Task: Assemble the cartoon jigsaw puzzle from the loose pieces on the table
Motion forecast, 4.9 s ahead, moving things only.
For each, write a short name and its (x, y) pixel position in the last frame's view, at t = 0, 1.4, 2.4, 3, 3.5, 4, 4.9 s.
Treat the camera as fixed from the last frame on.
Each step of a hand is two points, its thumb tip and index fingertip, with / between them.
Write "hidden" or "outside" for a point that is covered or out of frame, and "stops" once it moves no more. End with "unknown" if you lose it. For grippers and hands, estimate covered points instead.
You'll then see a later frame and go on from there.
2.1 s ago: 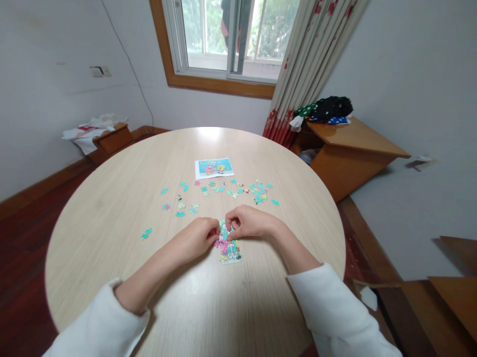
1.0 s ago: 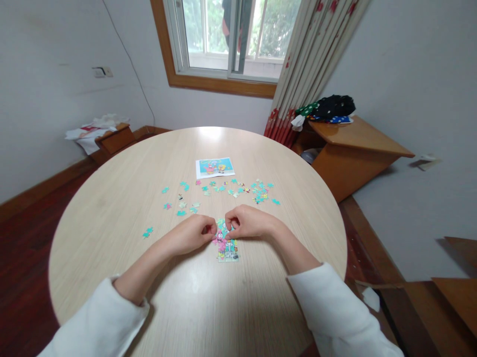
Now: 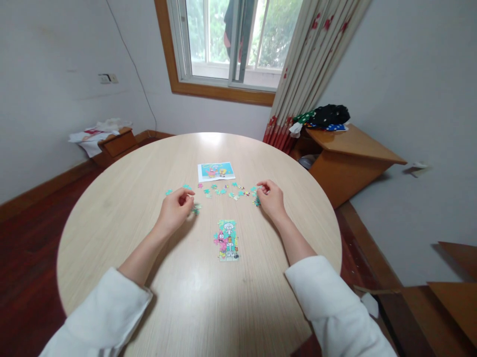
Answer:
left hand: (193, 198)/(196, 197) (139, 202)/(145, 200) (158, 206)/(163, 204) (165, 208)/(168, 200) (163, 207)/(166, 202) stops
right hand: (260, 190)/(256, 187) (256, 205)/(250, 204) (257, 206)/(251, 204) (276, 203)/(270, 195) (269, 197)/(264, 192) (268, 195)/(266, 198) (268, 197)/(266, 197)

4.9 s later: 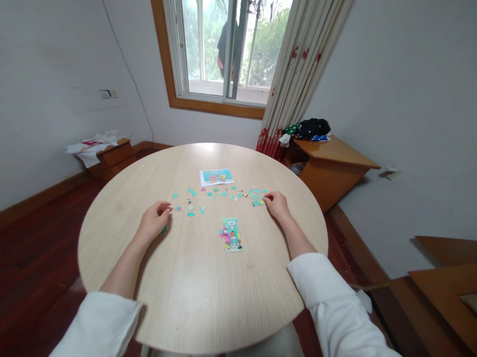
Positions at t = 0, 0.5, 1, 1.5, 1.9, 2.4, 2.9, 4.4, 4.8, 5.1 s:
teal puzzle piece: (264, 199) (262, 197) (264, 195) (234, 198) (228, 206) (221, 217) (221, 220) stops
left hand: (169, 209)/(171, 206) (169, 209)/(171, 206) (169, 208)/(170, 206) (176, 206)/(177, 207) (199, 208)/(199, 211) (221, 216)/(219, 216) (221, 222)/(221, 221) (219, 223)/(221, 221) (222, 224)/(221, 227) (222, 225)/(221, 229)
right hand: (264, 198)/(262, 199) (262, 199)/(262, 197) (260, 192)/(263, 194) (236, 202)/(236, 199) (228, 208)/(227, 204) (221, 219)/(221, 218) (219, 223)/(220, 222) stops

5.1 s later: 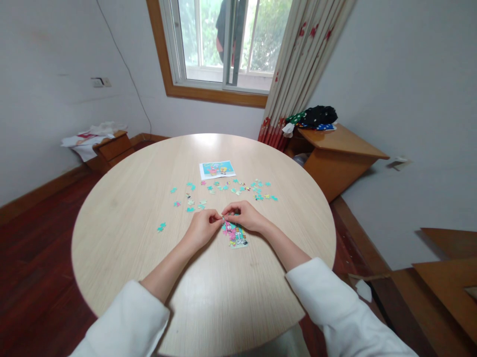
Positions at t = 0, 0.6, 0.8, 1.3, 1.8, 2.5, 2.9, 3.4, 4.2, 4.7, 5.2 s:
left hand: (223, 220)/(222, 225) (220, 223)/(221, 227) (221, 223)/(221, 227) (221, 221)/(226, 223) (214, 224)/(227, 226) (205, 226)/(210, 230) (209, 227)/(213, 231) (210, 227)/(217, 231) (211, 232)/(216, 236) (212, 224)/(214, 227) (209, 224)/(214, 225)
right hand: (223, 219)/(222, 218) (223, 218)/(221, 218) (223, 219)/(221, 217) (225, 214)/(224, 211) (225, 213)/(225, 209) (243, 198)/(242, 196) stops

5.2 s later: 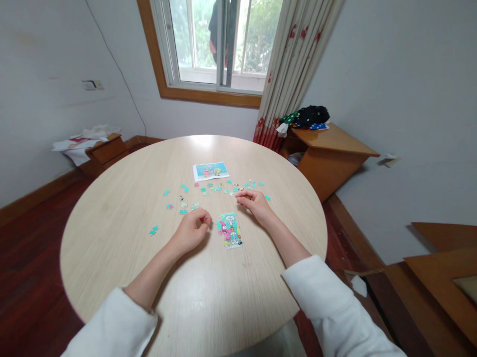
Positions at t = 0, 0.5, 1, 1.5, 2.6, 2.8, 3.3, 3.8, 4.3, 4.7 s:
left hand: (202, 226)/(207, 227) (202, 226)/(207, 227) (202, 226)/(208, 227) (205, 234)/(226, 229) (190, 209)/(195, 210) (181, 201)/(181, 199) (160, 197)/(157, 195) (160, 197)/(159, 195) (162, 199)/(165, 196) (177, 191)/(180, 194)
right hand: (237, 199)/(236, 197) (237, 198)/(237, 197) (237, 198)/(236, 198) (247, 191)/(246, 190) (246, 196)/(242, 196) (244, 197)/(241, 198) (241, 199)/(238, 200) stops

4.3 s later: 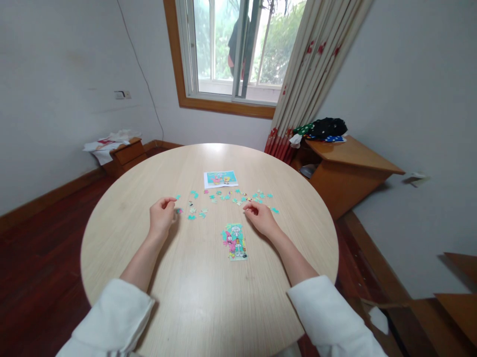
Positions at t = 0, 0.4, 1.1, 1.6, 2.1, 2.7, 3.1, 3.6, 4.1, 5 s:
pink puzzle piece: (206, 191) (206, 191) (204, 197) (202, 201) (202, 200) (208, 201) (213, 202) (231, 213) stops
left hand: (173, 203)/(176, 200) (187, 197)/(190, 199) (203, 200)/(207, 205) (201, 202)/(203, 203) (200, 199)/(201, 202) (194, 189)/(196, 193) (213, 198)/(212, 205) (230, 213)/(228, 223) (233, 211)/(231, 216) (231, 217)/(226, 216)
right hand: (247, 212)/(243, 212) (247, 212)/(243, 212) (247, 214)/(243, 214) (246, 214)/(243, 215) (247, 214)/(243, 215) (246, 214)/(243, 215) (244, 211)/(241, 211) (232, 213)/(232, 215) (232, 214)/(234, 215) (232, 218)/(231, 218)

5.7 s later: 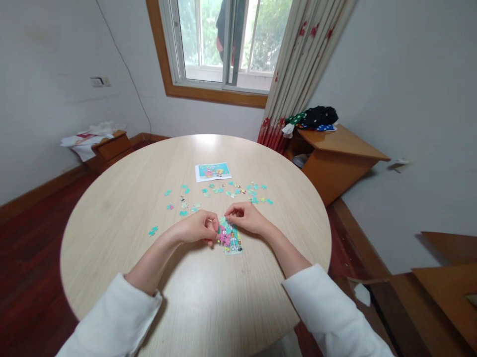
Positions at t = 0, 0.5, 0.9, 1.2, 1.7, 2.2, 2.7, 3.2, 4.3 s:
pink puzzle piece: (217, 228) (218, 230) (218, 231) (219, 232) (222, 235) (223, 237) (223, 240) (223, 240) (220, 239)
left hand: (218, 239)/(216, 233) (222, 241)/(214, 235) (220, 242)/(214, 235) (219, 242)/(215, 236) (218, 243)/(219, 242) (219, 244)/(218, 246) (224, 237)/(214, 237) (225, 238)/(212, 236) (214, 224)/(212, 227)
right hand: (227, 219)/(225, 220) (227, 222)/(225, 224) (228, 224)/(225, 225) (229, 227)/(224, 227) (227, 231)/(223, 228) (226, 231)/(223, 228) (228, 232)/(223, 228) (227, 231)/(223, 228) (229, 215)/(228, 216)

